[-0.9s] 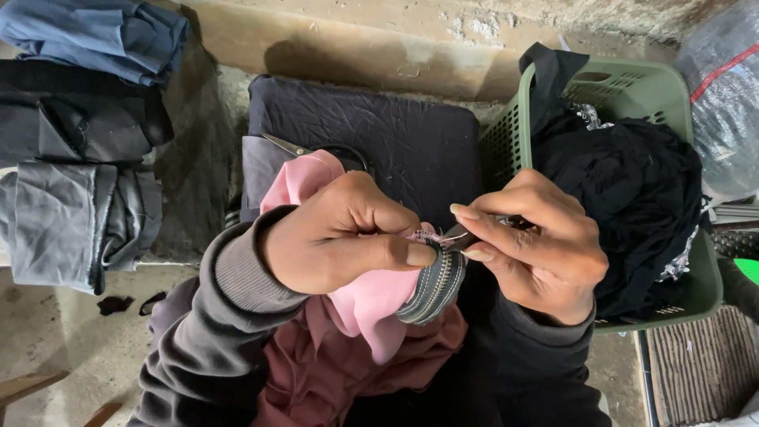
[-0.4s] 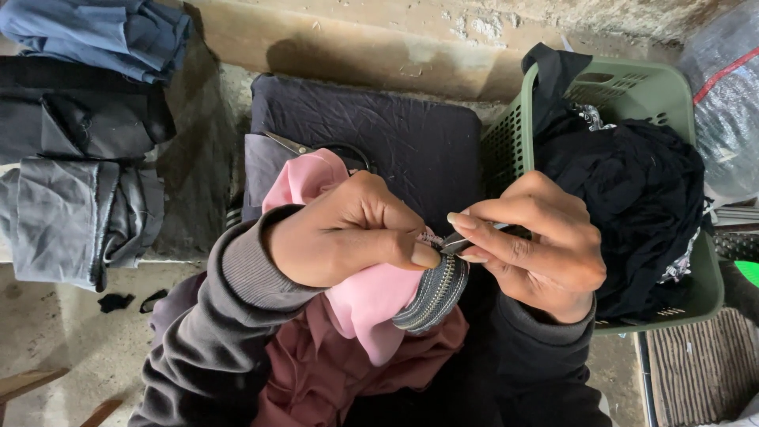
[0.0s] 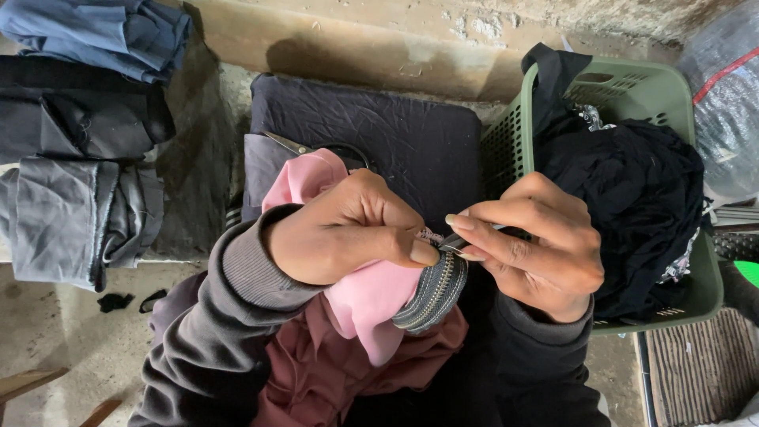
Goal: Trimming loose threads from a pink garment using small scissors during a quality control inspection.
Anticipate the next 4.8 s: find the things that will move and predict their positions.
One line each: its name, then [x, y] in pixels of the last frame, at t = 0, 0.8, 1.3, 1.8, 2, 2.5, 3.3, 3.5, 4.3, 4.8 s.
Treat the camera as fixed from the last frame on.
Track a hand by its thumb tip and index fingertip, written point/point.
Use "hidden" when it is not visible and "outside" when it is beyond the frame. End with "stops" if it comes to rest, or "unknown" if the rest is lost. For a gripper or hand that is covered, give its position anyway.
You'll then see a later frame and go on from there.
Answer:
small metal thread snips: [465, 238] [494, 207] [515, 210] [506, 232] [500, 237] [519, 230] [521, 233] [537, 230] [488, 206] [486, 212]
left hand: [435, 255]/[355, 243] [432, 239]/[381, 250] [438, 236]/[437, 207] [434, 230]/[435, 207] [433, 226]/[436, 196] [453, 214]/[454, 181] [441, 223]/[447, 192] [445, 224]/[449, 189] [453, 234]/[457, 200] [456, 236]/[460, 200]
right hand: [461, 241]/[456, 221] [500, 221]/[493, 184] [505, 213]/[492, 192] [456, 196]/[463, 183] [464, 194]/[469, 185] [485, 183]/[480, 194] [470, 184]/[473, 195] [492, 180]/[493, 194] [505, 212]/[492, 192] [502, 212]/[494, 191]

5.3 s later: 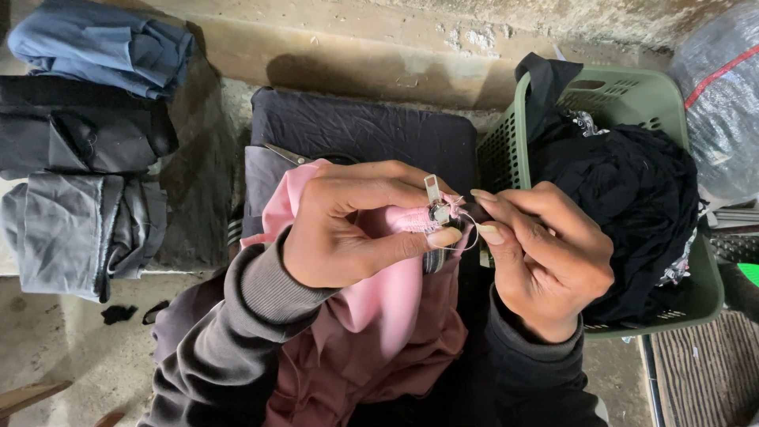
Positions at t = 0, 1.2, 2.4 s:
small metal thread snips: [477, 211] [482, 207] [463, 223]
left hand: [450, 244]/[447, 208] [447, 241]/[448, 210] [443, 251]/[448, 229]
right hand: [492, 222]/[488, 198] [496, 218]/[494, 193] [478, 233]/[467, 204]

